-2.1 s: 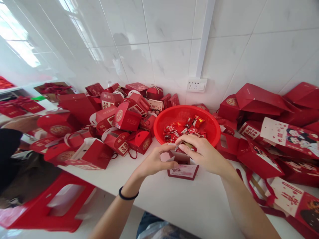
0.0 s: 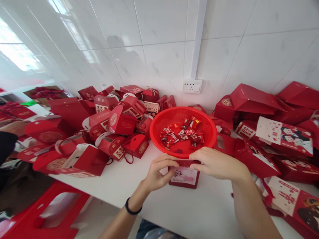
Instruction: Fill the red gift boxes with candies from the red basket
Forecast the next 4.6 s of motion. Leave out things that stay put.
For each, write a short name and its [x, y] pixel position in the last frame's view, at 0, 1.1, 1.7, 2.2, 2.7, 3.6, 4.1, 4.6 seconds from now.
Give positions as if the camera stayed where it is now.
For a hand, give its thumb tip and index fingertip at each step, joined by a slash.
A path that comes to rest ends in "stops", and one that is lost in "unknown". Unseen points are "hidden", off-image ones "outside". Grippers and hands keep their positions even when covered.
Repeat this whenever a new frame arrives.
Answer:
red gift box with pink wedding picture: [184, 174] [183, 173] [162, 160] [99, 67] [109, 68] [137, 77] [139, 80] hidden
left hand: [176, 167]/[180, 169] [173, 165]/[177, 165] [144, 145]/[149, 142] [70, 59]/[70, 52] [89, 58]/[89, 54] [129, 70]/[129, 68] [137, 76]/[132, 73] unknown
right hand: [191, 165]/[189, 170] [194, 160]/[201, 169] [197, 141]/[193, 139] [217, 134]/[213, 133] [212, 133]/[209, 133] [206, 131]/[203, 132] [206, 131]/[203, 132] [228, 124]/[224, 123]

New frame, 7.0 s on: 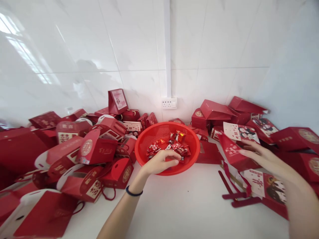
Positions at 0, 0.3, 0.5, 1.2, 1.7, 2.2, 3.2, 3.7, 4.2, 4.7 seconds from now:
red gift box with cartoon couple: hidden [203, 161] [182, 163] [164, 198] [164, 192] stops
handful of red wrapped candies: hidden hidden hidden hidden hidden hidden [171, 141] [170, 133] [175, 138] [171, 142]
left hand: [180, 162]/[182, 161] [172, 146]/[176, 139] [163, 143]/[169, 138] [167, 184]/[173, 179] [169, 185]/[173, 184] [159, 153]/[162, 144] [171, 143]/[165, 149] [166, 131]/[160, 142] [156, 164]/[161, 158] [166, 150]/[167, 142]

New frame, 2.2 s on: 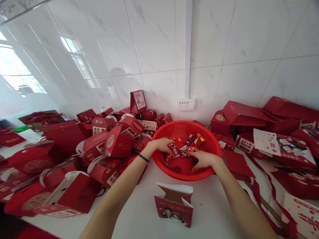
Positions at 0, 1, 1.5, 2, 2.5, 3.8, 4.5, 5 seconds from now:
handful of red wrapped candies: hidden [184, 144] [183, 136] [189, 142] [184, 145] [184, 139] stops
left hand: [171, 155]/[175, 146] [184, 147]/[178, 151] [178, 134]/[172, 144] [167, 166]/[173, 160] [178, 153]/[181, 145] [181, 141]/[179, 134] [179, 144]/[178, 135] [179, 147]/[179, 134]
right hand: [193, 174]/[184, 152] [185, 141]/[189, 144] [186, 138]/[188, 143] [188, 139]/[191, 142] [185, 138]/[193, 143] [181, 143]/[189, 145] [181, 140]/[188, 145] [182, 140]/[189, 144]

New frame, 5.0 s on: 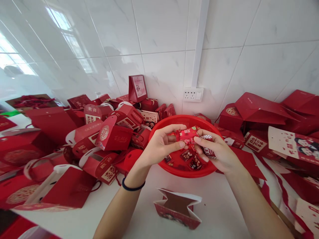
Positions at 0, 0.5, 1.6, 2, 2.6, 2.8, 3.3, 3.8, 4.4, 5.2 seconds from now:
left hand: [188, 145]/[188, 129] [189, 148]/[188, 128] [188, 149]/[188, 129] [188, 150]/[189, 129] [188, 150]/[189, 130] [188, 150]/[189, 129] [189, 153]/[190, 132] [193, 157]/[193, 135] [195, 145]/[193, 142] [195, 144]/[192, 141]

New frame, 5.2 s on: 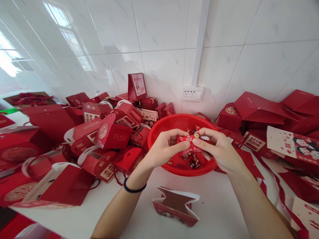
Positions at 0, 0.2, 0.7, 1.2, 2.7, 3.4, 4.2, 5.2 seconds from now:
handful of red wrapped candies: [192, 141] [193, 141] [190, 138] [196, 138] [198, 140] [197, 151] [202, 148] [200, 142]
left hand: [194, 143]/[191, 140] [195, 141]/[191, 140] [188, 132]/[188, 134] [187, 129]/[191, 137] [168, 155]/[172, 143] [171, 154]/[172, 156] [181, 148]/[182, 141] [193, 136]/[191, 134]
right hand: [192, 138]/[197, 143] [191, 139]/[197, 143] [196, 133]/[192, 128] [196, 131]/[198, 138] [193, 131]/[201, 138] [189, 151]/[196, 152] [195, 144]/[201, 143] [193, 135]/[194, 136]

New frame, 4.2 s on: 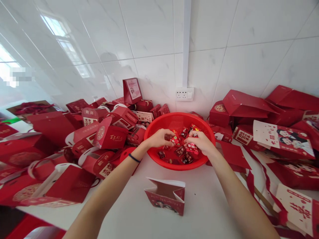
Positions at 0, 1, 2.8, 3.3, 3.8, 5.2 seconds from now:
handful of red wrapped candies: [192, 144] [189, 138] hidden [204, 130] stops
left hand: [174, 145]/[175, 139] [182, 133]/[182, 132] [188, 147]/[187, 144] [182, 141]/[184, 141] [187, 143]/[185, 143] [181, 132]/[184, 129]
right hand: [185, 140]/[190, 140] [182, 132]/[184, 133] unknown

